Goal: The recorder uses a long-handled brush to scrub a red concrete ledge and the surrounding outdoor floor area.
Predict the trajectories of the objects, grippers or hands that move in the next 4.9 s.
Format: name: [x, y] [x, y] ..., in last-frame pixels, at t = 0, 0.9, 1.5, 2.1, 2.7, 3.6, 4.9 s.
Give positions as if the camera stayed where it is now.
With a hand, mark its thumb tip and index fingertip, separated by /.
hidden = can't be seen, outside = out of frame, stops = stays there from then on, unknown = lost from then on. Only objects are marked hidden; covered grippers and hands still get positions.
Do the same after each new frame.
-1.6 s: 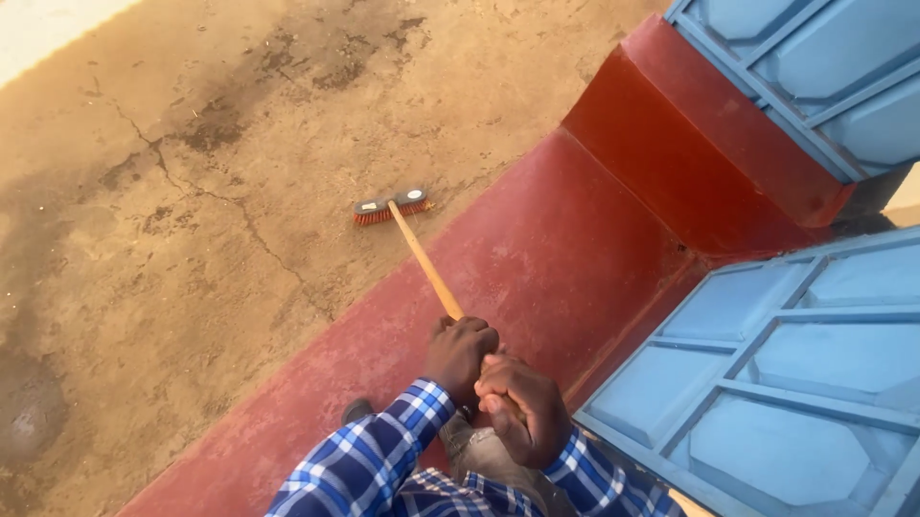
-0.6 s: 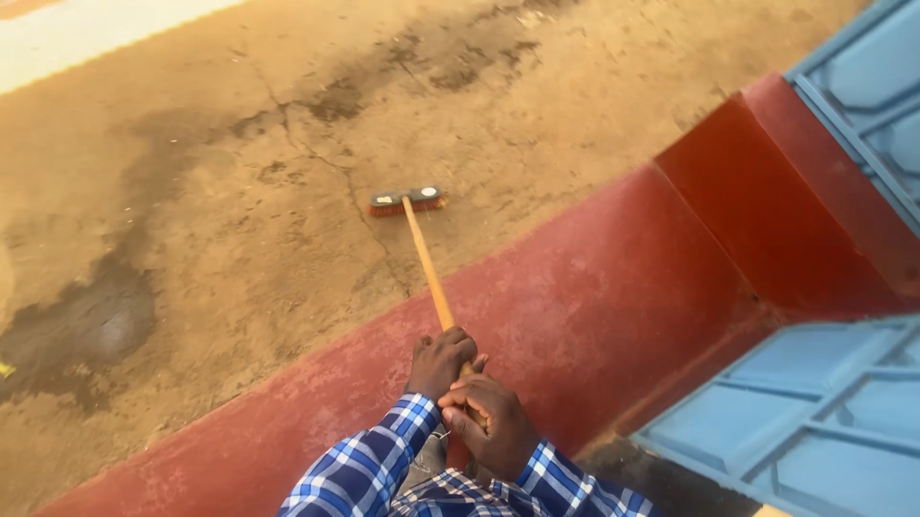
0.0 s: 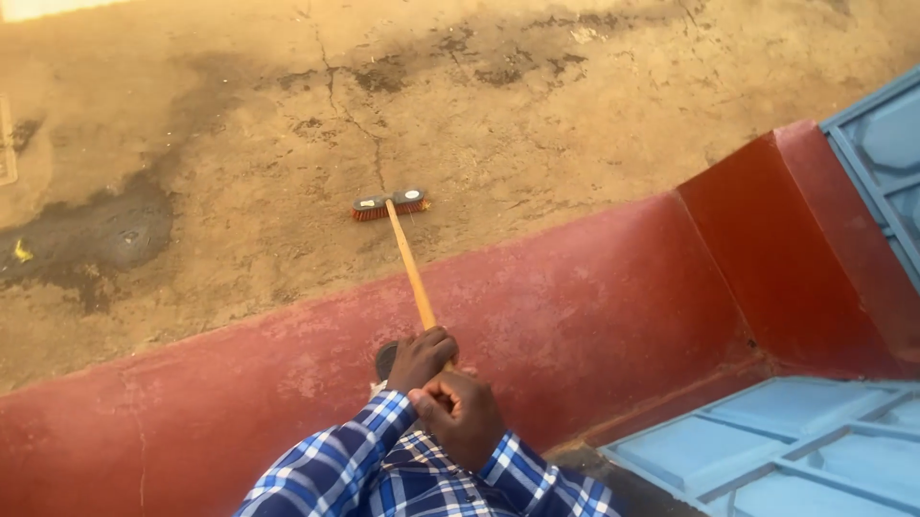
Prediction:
long wooden-handled brush with red bristles: [408, 260] [336, 126] [296, 24] outside outside outside outside
left hand: [469, 373]/[451, 361] [385, 245]/[387, 217] [307, 104]/[320, 110] [337, 53]/[319, 63] [187, 20]/[202, 22] outside outside
right hand: [415, 395]/[427, 407] [331, 215]/[345, 227] [288, 100]/[307, 121] [292, 43]/[307, 66] [169, 26]/[192, 55] outside outside

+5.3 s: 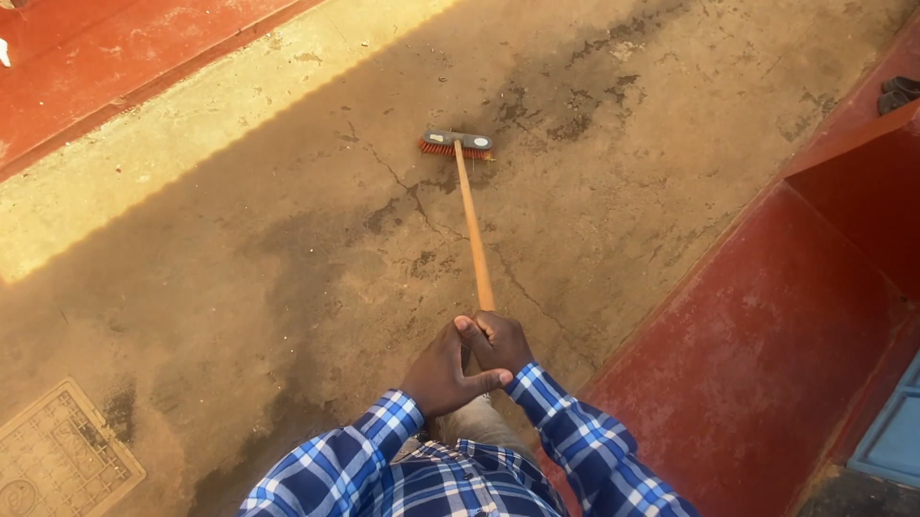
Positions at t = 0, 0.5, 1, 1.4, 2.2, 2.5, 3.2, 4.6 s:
long wooden-handled brush with red bristles: [471, 217] [487, 138] [439, 88] [371, 102] [273, 286] [208, 355] [96, 274] [186, 8]
left hand: [509, 378]/[479, 333] [514, 280]/[489, 264] [462, 235]/[414, 183] [394, 237]/[397, 173] [300, 451]/[304, 401] [259, 495]/[253, 468] [0, 469]/[148, 358] [145, 135]/[192, 120]
right hand: [457, 327]/[470, 344] [449, 248]/[474, 262] [408, 186]/[434, 202] [324, 198]/[353, 221] [199, 490]/[258, 504] outside outside/[56, 431] [106, 80]/[145, 119]

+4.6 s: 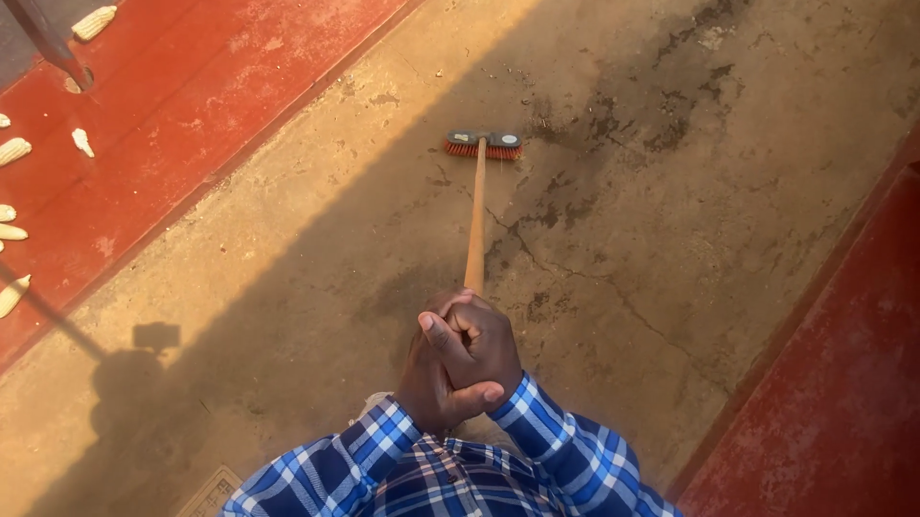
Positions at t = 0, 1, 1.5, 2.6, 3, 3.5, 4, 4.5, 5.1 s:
long wooden-handled brush with red bristles: [477, 207] [357, 38] outside outside outside outside [91, 21] outside outside
left hand: [498, 388]/[479, 318] [307, 204]/[339, 131] [353, 64]/[382, 42] outside outside [220, 32]/[299, 32] outside/[114, 142] outside outside
right hand: [427, 320]/[455, 343] [269, 136]/[299, 170] [317, 21]/[338, 61] outside outside [254, 13]/[244, 49] [31, 128]/[52, 179] outside outside

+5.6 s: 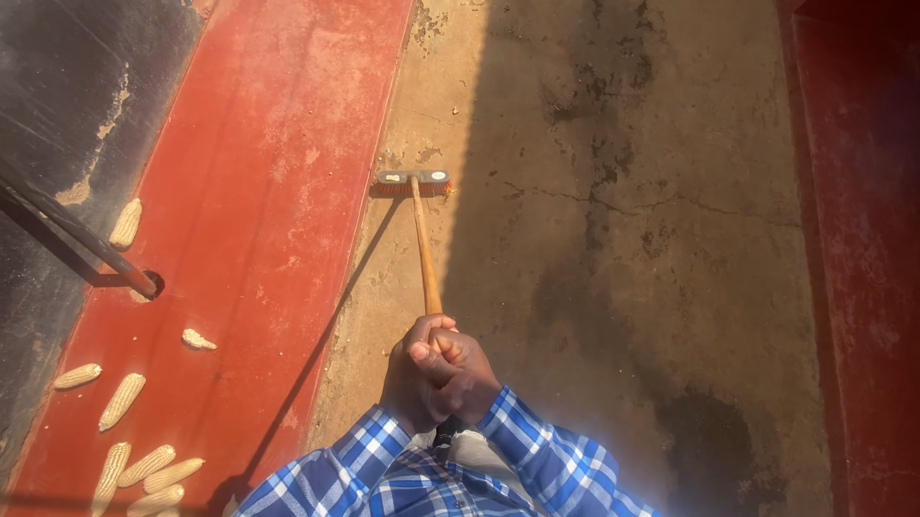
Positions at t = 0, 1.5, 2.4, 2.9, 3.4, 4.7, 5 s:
long wooden-handled brush with red bristles: [424, 238] [297, 87] outside outside outside outside outside
left hand: [473, 381]/[445, 323] [268, 202]/[309, 166] [392, 82]/[395, 53] [428, 34]/[431, 18] [446, 6]/outside outside outside
right hand: [418, 350]/[429, 375] [241, 170]/[271, 199] [349, 51]/[378, 86] [387, 6]/[417, 40] outside outside outside

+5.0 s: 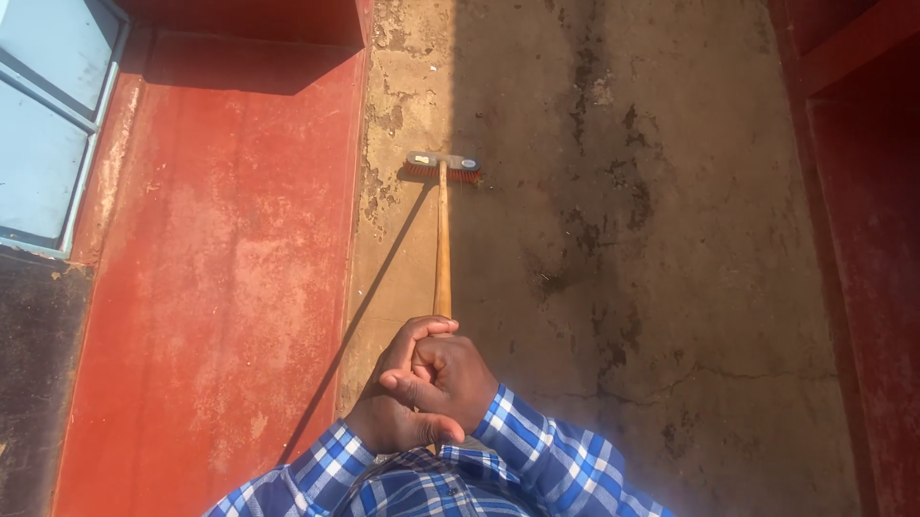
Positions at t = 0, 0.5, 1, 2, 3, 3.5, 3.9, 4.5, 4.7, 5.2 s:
long wooden-handled brush with red bristles: [443, 231] [348, 357] outside outside outside outside outside outside [346, 464] [370, 395]
left hand: [453, 448]/[445, 325] outside/[398, 435] outside outside outside outside outside outside outside outside/[412, 496]
right hand: [385, 388]/[425, 391] [338, 492]/[372, 505] outside outside outside outside outside outside outside outside

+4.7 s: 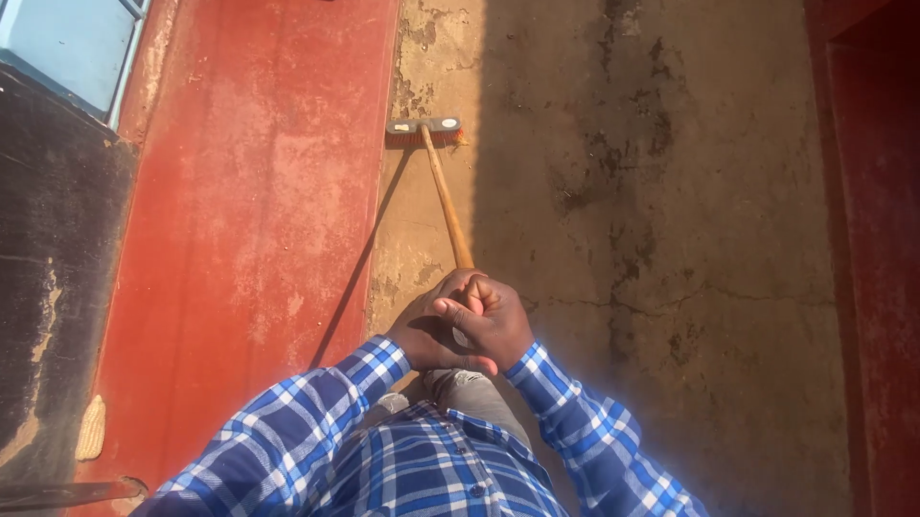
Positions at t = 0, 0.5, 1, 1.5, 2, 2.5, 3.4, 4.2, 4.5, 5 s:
long wooden-handled brush with red bristles: [443, 191] [461, 143] [461, 91] [445, 73] [434, 44] [416, 8] outside [443, 38] [502, 176] [556, 349]
left hand: [491, 386]/[478, 336] [521, 309]/[486, 255] [525, 236]/[491, 190] [491, 219]/[468, 196] [485, 170]/[458, 172] [456, 130]/[437, 118] [413, 7]/[401, 11] [441, 188]/[444, 184] [514, 350]/[496, 325] outside/[528, 493]
right hand: [442, 316]/[484, 327] [452, 262]/[488, 271] [454, 198]/[492, 209] [431, 190]/[464, 205] [424, 151]/[443, 169] [401, 115]/[419, 132] [364, 10]/[387, 31] [385, 141]/[407, 153] [448, 309]/[473, 316] [489, 505]/[516, 509]

